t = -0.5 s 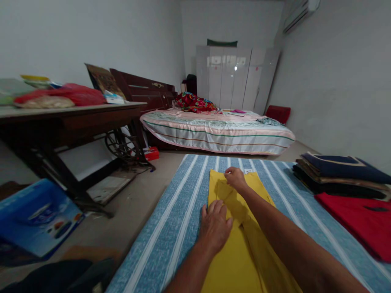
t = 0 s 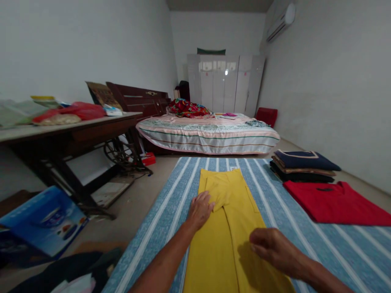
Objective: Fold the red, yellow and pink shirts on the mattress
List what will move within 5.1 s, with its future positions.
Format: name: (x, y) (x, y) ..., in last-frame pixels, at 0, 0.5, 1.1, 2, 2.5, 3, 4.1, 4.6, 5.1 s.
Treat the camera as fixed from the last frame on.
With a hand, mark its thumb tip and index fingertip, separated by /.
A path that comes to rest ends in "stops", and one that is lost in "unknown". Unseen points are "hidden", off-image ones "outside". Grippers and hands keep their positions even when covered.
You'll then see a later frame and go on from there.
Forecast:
yellow shirt: (225, 224) (225, 224) (225, 224) (230, 229) (232, 226) (230, 232) (238, 239) outside (233, 246)
left hand: (212, 205)/(212, 200) outside/(198, 290) outside outside outside outside outside unknown
right hand: (256, 250)/(257, 254) outside outside outside outside outside outside unknown

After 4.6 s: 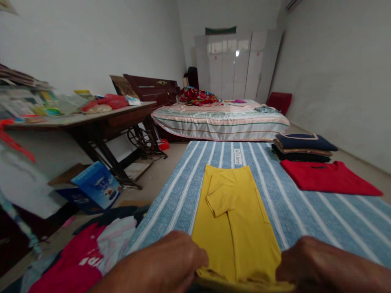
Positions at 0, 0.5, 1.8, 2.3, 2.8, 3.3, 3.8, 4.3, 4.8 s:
yellow shirt: (232, 221) (227, 187) (226, 178) (229, 180) stops
left hand: (191, 263)/(194, 276) (211, 171)/(210, 172) (210, 166)/(210, 164) (210, 167)/(211, 164) (219, 174)/(221, 170) (231, 200)/(231, 189) (221, 207)/(219, 194) (246, 194)/(252, 194) (245, 196)/(253, 193)
right hand: (285, 262)/(294, 284) (242, 173)/(242, 174) (241, 168)/(242, 169) (241, 168)/(242, 168) (241, 171)/(239, 171) (234, 209)/(231, 199) (248, 219)/(237, 208) (250, 216)/(240, 206) (245, 212)/(239, 204)

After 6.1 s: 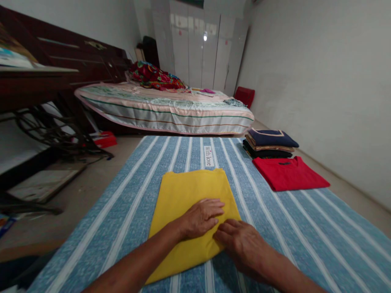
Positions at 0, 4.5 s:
yellow shirt: (189, 210) (198, 222)
left hand: (217, 223)/(225, 215) (174, 184)/(175, 180)

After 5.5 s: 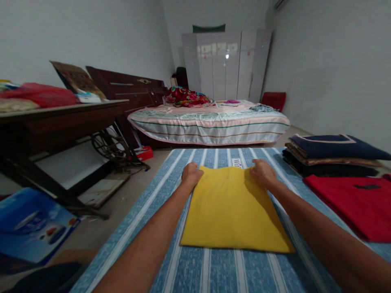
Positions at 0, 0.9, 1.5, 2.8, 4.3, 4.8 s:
yellow shirt: (232, 207) (233, 207) (233, 205) (235, 205) (237, 228) (235, 232)
left hand: (200, 175)/(199, 169) (209, 176)/(207, 174) (203, 200)/(198, 199) (208, 220)/(208, 211) (195, 246)/(194, 241) (195, 255)/(192, 246)
right hand: (250, 171)/(251, 162) (253, 170)/(255, 163) (263, 195)/(264, 196) (267, 213)/(264, 214) (276, 239)/(282, 248) (282, 255)/(286, 260)

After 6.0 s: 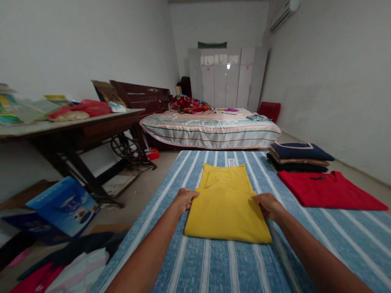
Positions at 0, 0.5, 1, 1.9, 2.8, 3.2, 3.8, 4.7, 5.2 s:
left hand: (201, 195)/(196, 195) (204, 193)/(203, 192) (202, 189)/(202, 185) (198, 193)/(203, 182) (207, 189)/(210, 192) (195, 188)/(196, 185) (194, 216)/(194, 215) (193, 225)/(193, 229) (192, 229)/(189, 225)
right hand: (250, 198)/(255, 200) (247, 194)/(246, 195) (248, 192)/(246, 188) (246, 190)/(243, 185) (230, 188)/(228, 190) (250, 194)/(247, 193) (270, 233)/(266, 233) (224, 196)/(228, 195) (225, 195)/(225, 191)

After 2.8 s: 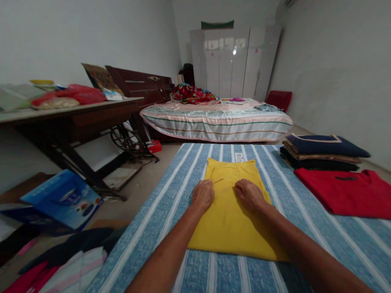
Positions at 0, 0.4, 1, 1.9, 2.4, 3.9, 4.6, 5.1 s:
yellow shirt: (231, 208) (235, 206) (236, 207) (231, 208) (231, 209) (246, 264) (249, 271) (250, 268)
left hand: (211, 188)/(215, 191) (197, 187)/(198, 183) (197, 223)/(197, 221) (195, 233)/(195, 236) (194, 237)/(191, 232) outside outside outside
right hand: (239, 188)/(235, 190) (265, 197)/(259, 195) (294, 251)/(286, 248) (231, 197)/(236, 195) (233, 196)/(232, 191) outside outside outside

